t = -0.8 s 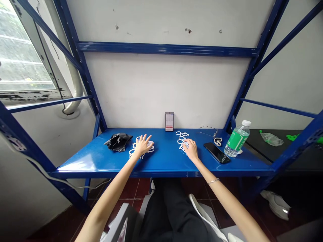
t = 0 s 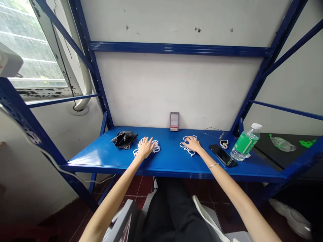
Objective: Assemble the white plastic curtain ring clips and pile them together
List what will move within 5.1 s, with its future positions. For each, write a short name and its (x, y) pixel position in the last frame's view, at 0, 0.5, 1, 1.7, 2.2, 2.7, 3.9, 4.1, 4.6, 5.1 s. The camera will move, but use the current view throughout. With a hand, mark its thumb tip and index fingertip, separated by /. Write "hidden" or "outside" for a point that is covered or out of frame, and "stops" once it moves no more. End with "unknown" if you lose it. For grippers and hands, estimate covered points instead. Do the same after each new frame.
bunch of white ring clips: (189, 145) (198, 152) (202, 151) (204, 153) stops
white plastic ring clip: hidden hidden hidden (172, 148) (168, 146) (169, 148) (171, 149) (171, 149) (170, 150) (171, 155)
left hand: (154, 143)/(153, 138) (161, 151)/(161, 149) (158, 150)/(158, 149) (171, 144)/(170, 148) (169, 145)/(168, 149) (170, 145)/(173, 149) (176, 154)/(172, 141) (177, 154)/(174, 145) (176, 153)/(173, 148) (177, 159)/(173, 154)
right hand: (183, 142)/(185, 139) (191, 152)/(191, 149) (183, 148)/(182, 144) (187, 149)/(185, 144) (169, 152)/(167, 141) (172, 151)/(169, 147) (175, 147)/(172, 148) (175, 147)/(174, 147) (174, 150)/(174, 149) (175, 157)/(175, 154)

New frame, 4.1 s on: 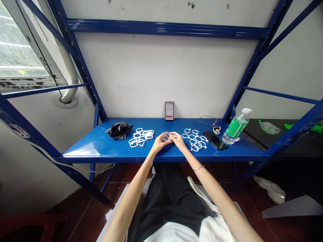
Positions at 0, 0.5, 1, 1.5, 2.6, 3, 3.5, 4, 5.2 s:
white plastic ring clip: (167, 137) (165, 138) (166, 142) (166, 144) (166, 145) (183, 134) (192, 137) hidden hidden
white plastic ring clip: hidden hidden hidden hidden hidden hidden hidden (148, 137) (167, 142)
left hand: (171, 141)/(169, 133) (171, 140)/(168, 136) (172, 146)/(168, 141) (172, 149)/(166, 142) (172, 148)/(168, 143) (165, 141)/(165, 141) (138, 144)/(142, 144) (150, 140)/(152, 140) (165, 143)/(166, 146)
right hand: (170, 135)/(169, 135) (169, 137)/(170, 137) (170, 143)/(170, 141) (170, 144)/(170, 143) (171, 143)/(172, 145) (187, 136)/(187, 136) (188, 138)/(192, 133) (184, 139)/(185, 133) (171, 140)/(170, 141)

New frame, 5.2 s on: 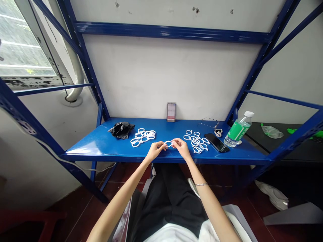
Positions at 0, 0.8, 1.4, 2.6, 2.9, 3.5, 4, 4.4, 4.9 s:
white plastic ring clip: (169, 143) (166, 144) (166, 145) (167, 145) (167, 145) (176, 135) (196, 135) hidden hidden
left hand: (167, 144)/(168, 147) (169, 148)/(168, 142) (170, 149)/(168, 142) (171, 149)/(168, 143) (171, 149)/(168, 142) (169, 146)/(168, 141) (168, 146)/(168, 142) (166, 145)/(167, 143) (154, 135)/(156, 135)
right hand: (173, 141)/(172, 142) (170, 145)/(170, 144) (170, 145)/(170, 144) (171, 145)/(172, 145) (171, 145)/(171, 144) (179, 137)/(180, 138) (195, 134)/(195, 135) (164, 214)/(157, 214) (170, 235)/(168, 236)

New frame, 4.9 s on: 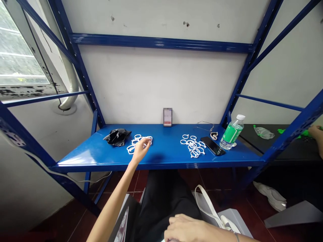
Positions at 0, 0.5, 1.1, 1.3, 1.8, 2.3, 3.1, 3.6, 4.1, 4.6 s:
white plastic ring clip: hidden hidden (149, 144) (154, 147) (165, 152) (173, 150) (165, 156) (165, 152) stops
left hand: (151, 141)/(152, 141) (143, 145)/(144, 145) (145, 145)/(146, 146) (155, 148)/(155, 149) (166, 153)/(164, 155) (168, 154)/(169, 153) (167, 150)/(165, 156) (169, 155)/(167, 147) (169, 156)/(167, 148) (170, 156)/(166, 151)

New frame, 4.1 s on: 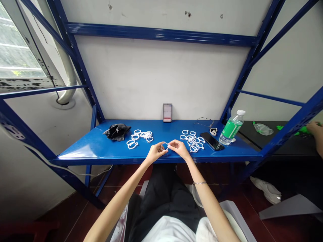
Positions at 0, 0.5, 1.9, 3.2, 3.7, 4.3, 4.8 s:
white plastic ring clip: (165, 146) (165, 147) (185, 135) (179, 140) (179, 140) hidden hidden
white plastic ring clip: (150, 139) (150, 139) (150, 139) (166, 146) (170, 145) (166, 148) (165, 148)
left hand: (169, 150)/(167, 143) (170, 151)/(166, 146) (162, 144)/(162, 142) (166, 144)/(166, 141) (172, 151)/(171, 146) (167, 145)/(168, 149) (165, 144)/(168, 147)
right hand: (169, 147)/(168, 145) (169, 146)/(171, 147) (187, 136)/(188, 136) (168, 146)/(168, 146) (170, 146)/(168, 149) (170, 146)/(170, 143) (169, 146)/(168, 144)

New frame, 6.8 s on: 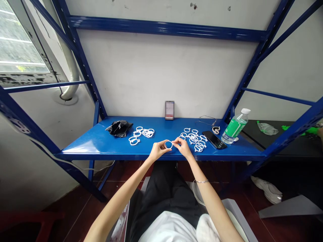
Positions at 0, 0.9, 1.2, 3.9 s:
white plastic ring clip: (169, 145) (169, 144) (169, 144) (182, 138)
left hand: (173, 149)/(170, 141) (172, 149)/(170, 141) (172, 148)/(170, 141) (164, 139)/(164, 142)

